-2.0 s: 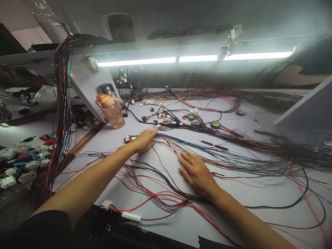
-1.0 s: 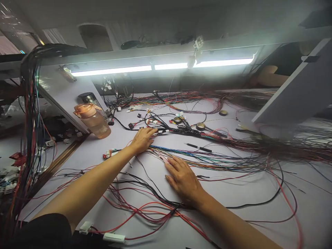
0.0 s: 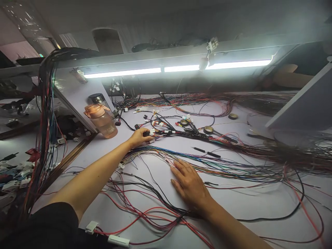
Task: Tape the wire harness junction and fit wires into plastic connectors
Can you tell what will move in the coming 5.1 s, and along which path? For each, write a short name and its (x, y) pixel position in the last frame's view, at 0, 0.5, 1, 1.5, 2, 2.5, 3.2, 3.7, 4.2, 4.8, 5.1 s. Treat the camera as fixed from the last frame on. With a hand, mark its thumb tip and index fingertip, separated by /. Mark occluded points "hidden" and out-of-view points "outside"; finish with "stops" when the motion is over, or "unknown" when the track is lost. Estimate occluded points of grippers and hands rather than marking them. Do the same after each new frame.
black taped wire harness with connectors: (189, 136) (189, 136) (190, 135) (189, 135) (194, 110) (193, 121) (181, 142) (176, 142) (172, 142) stops
left hand: (155, 137)/(152, 134) (151, 131)/(153, 126) (161, 134)/(168, 131) (164, 133)/(167, 133) (155, 116)/(154, 106) (152, 115)/(154, 118) (150, 140)/(146, 131) (150, 142)/(146, 131) (150, 142)/(145, 130) (142, 139)/(143, 128) (141, 136)/(143, 129)
right hand: (175, 179)/(171, 168) (175, 179)/(171, 168) (174, 180)/(170, 167) (191, 142)/(191, 138) (203, 113)/(204, 114) (202, 125)/(202, 124) (190, 144)/(191, 142) (174, 143)/(172, 140) (170, 145)/(171, 143) (173, 131)/(175, 134) (173, 131)/(175, 133)

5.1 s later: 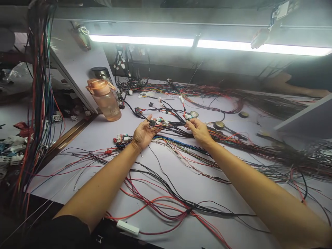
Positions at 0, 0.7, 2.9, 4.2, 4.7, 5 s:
black taped wire harness with connectors: (187, 133) (187, 131) (197, 133) stops
left hand: (150, 123)/(152, 115) (156, 116)/(155, 116) unknown
right hand: (187, 121)/(186, 124) (166, 126)/(166, 124) (272, 194)/(264, 184) (274, 206)/(259, 191) (158, 165)/(154, 158) (128, 152)/(129, 144)

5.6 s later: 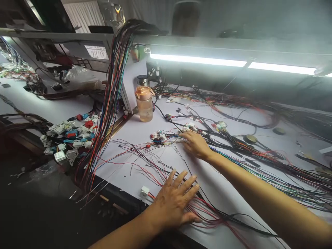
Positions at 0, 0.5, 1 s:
multicolored wire bundle: (223, 152) (232, 155) (233, 153)
red and black wire bundle with white connectors: (202, 207) (180, 204) (169, 173)
left hand: (200, 221)/(200, 186) (196, 201)/(186, 194) (197, 195)/(189, 184)
right hand: (181, 142)/(178, 136) (180, 126)/(183, 123) (275, 206)/(271, 196)

